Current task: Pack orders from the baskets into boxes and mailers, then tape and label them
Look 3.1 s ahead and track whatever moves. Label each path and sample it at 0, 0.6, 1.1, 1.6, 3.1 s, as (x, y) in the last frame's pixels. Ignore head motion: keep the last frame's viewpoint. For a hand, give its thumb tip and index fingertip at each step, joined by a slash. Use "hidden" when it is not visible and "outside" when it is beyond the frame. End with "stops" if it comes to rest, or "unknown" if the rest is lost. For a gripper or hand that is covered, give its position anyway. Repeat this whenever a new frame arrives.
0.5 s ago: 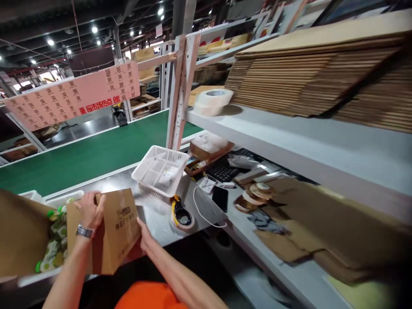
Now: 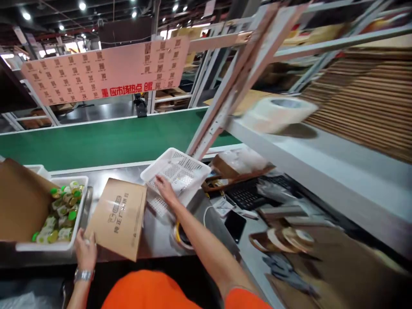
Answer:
brown printed cardboard box: (118, 218) (122, 214) (124, 214) (128, 212) (116, 247)
white paper label: (169, 185) (170, 186) (169, 185) (172, 182) outside
left hand: (91, 228)/(84, 224) (140, 226)/(121, 209) (137, 228)/(126, 207) (150, 227)/(136, 211) outside
right hand: (155, 180)/(154, 175) (169, 197)/(167, 186) (169, 195)/(169, 182) (168, 191)/(169, 177) outside

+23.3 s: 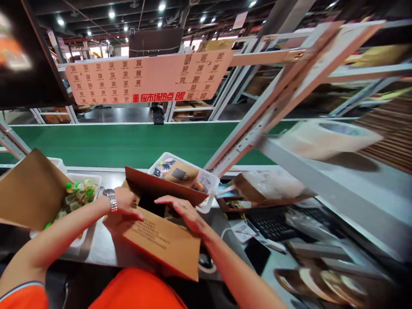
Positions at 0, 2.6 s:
brown printed cardboard box: (158, 227) (149, 221)
yellow tape dispenser: (207, 260) (231, 247)
left hand: (144, 221)/(132, 209) (136, 199)/(130, 188)
right hand: (171, 203)/(155, 205) (237, 250)/(236, 234)

